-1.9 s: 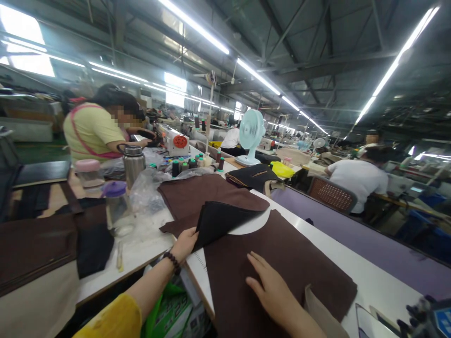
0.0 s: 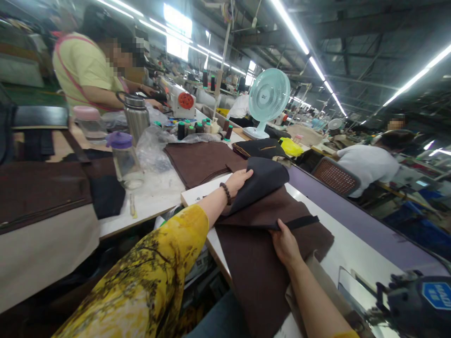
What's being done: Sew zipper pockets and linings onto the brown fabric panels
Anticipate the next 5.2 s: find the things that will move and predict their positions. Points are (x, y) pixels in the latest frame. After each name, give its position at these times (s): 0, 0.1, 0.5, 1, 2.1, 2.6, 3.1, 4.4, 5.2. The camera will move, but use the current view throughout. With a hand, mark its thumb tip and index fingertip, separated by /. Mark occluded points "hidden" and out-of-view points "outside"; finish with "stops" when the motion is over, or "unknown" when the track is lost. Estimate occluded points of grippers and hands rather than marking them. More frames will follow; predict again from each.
brown fabric panel with black backing: (259, 195) (262, 193) (275, 219) (267, 203) stops
left hand: (256, 169)/(260, 174) (261, 168)/(263, 173) (271, 252)/(274, 251) (207, 173)/(204, 174) (207, 179)/(204, 177) (209, 177)/(208, 174) (206, 178)/(204, 176) stops

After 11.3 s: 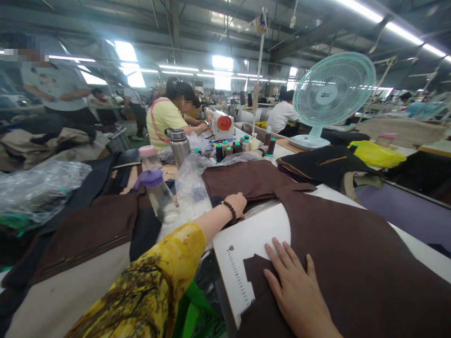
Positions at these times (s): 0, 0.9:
left hand: (245, 214)/(242, 206) (243, 204)/(242, 201)

